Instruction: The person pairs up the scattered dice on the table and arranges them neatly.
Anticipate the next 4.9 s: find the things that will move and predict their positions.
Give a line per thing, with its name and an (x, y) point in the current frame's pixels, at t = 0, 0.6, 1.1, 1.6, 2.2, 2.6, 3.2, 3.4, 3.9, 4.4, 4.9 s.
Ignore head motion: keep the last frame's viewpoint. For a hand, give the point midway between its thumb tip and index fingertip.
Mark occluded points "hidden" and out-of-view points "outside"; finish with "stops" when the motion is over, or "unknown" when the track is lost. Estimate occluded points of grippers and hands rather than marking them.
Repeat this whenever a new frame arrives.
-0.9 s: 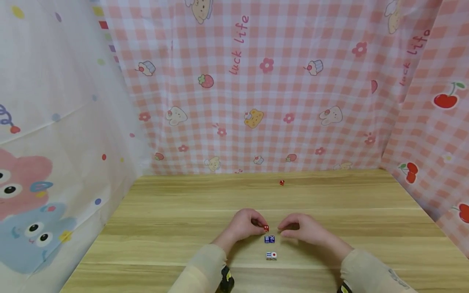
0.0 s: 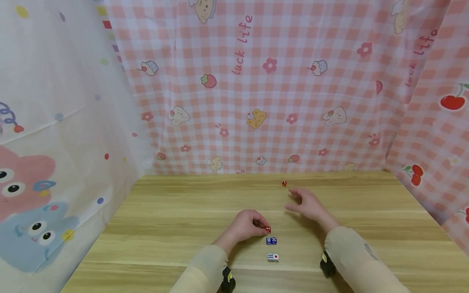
red die: (284, 184) (284, 184) (284, 184) (284, 184) (283, 185) (283, 186) (284, 190) (283, 193) (282, 203) (280, 212) (277, 221)
right hand: (284, 195) (283, 185) (282, 183) (281, 183) (280, 184) (280, 184) (280, 189) (280, 192) (278, 202) (276, 211) (273, 219)

